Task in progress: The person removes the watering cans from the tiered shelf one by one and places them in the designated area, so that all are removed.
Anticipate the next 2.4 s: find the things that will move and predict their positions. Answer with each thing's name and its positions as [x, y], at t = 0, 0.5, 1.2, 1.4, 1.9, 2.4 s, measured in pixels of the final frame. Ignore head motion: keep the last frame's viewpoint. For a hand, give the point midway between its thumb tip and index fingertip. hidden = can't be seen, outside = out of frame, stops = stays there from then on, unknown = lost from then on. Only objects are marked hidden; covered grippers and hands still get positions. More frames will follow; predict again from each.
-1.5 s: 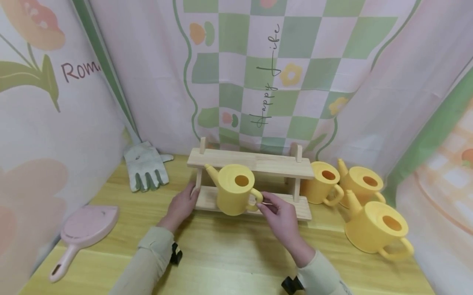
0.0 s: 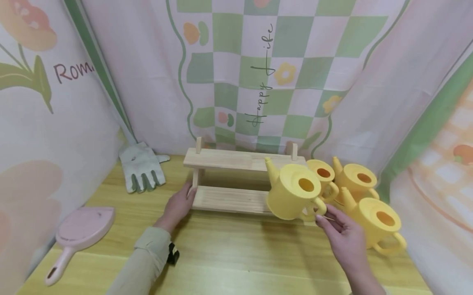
yellow watering can: [294, 192] [317, 196] [336, 202] [337, 203] [335, 206] [334, 210]
right hand: [328, 211] [350, 218] [369, 224] [370, 225] [368, 228] [367, 232]

